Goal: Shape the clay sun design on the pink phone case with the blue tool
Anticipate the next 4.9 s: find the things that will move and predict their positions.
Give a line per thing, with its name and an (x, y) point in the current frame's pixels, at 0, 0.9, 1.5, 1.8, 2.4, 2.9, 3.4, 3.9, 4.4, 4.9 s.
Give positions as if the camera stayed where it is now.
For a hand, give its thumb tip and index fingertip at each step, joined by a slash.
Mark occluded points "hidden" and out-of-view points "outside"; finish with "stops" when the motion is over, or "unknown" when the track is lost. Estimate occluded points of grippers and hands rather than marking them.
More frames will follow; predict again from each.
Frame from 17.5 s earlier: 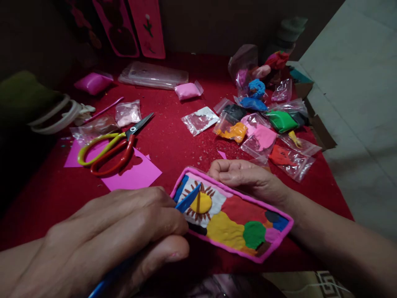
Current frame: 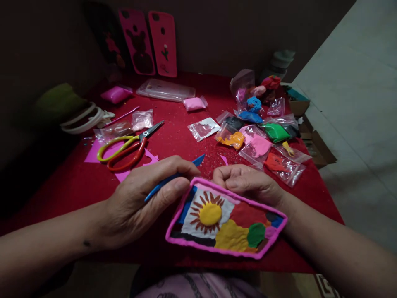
pink phone case with clay design: (226, 219) (228, 229) (215, 166) (215, 153) (228, 155) (225, 151) (217, 155) stops
blue sculpting tool: (174, 177) (173, 178) (119, 143) (138, 142) (131, 141) (134, 178) (146, 179) (154, 179) stops
left hand: (186, 179)/(200, 179) (189, 179)/(183, 194) (159, 132)/(146, 146) (158, 130)/(159, 142) (153, 140)/(164, 144) (153, 175)/(163, 177) (162, 174)/(170, 161) (171, 174)/(179, 177) (174, 173)/(183, 174) (175, 170)/(182, 174)
right hand: (227, 186)/(224, 191) (228, 193)/(222, 197) (222, 189)/(203, 162) (217, 196)/(208, 138) (235, 161)/(220, 140) (224, 162)/(220, 148) (214, 164)/(213, 137) (211, 164)/(212, 137) (210, 166)/(209, 139) (210, 166)/(208, 140)

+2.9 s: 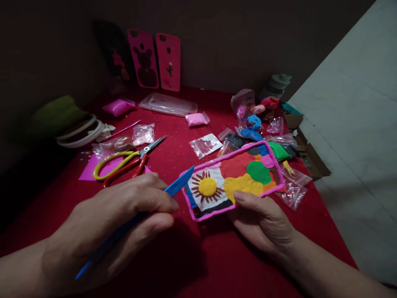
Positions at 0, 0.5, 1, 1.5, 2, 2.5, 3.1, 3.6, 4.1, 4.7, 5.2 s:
pink phone case with clay design: (233, 180) (223, 180) stops
blue sculpting tool: (140, 218) (150, 212) (159, 212) (161, 211) (161, 211) (161, 212) (162, 212) (158, 216) (162, 212) (160, 215) (159, 216)
left hand: (161, 214)/(170, 212) (167, 204)/(175, 188) (177, 207)/(185, 207) (180, 203)/(189, 203) (181, 200)/(188, 203) (180, 205)/(185, 204) (182, 204)/(188, 205) (179, 204)/(188, 206) (182, 204)/(188, 205) (180, 203)/(189, 207) (177, 204)/(186, 208)
right hand: (232, 192)/(227, 176) (221, 192)/(218, 159) (218, 192)/(216, 158) (217, 193)/(214, 161) (217, 193)/(213, 162) (218, 194)/(215, 161) (218, 196)/(214, 162) stops

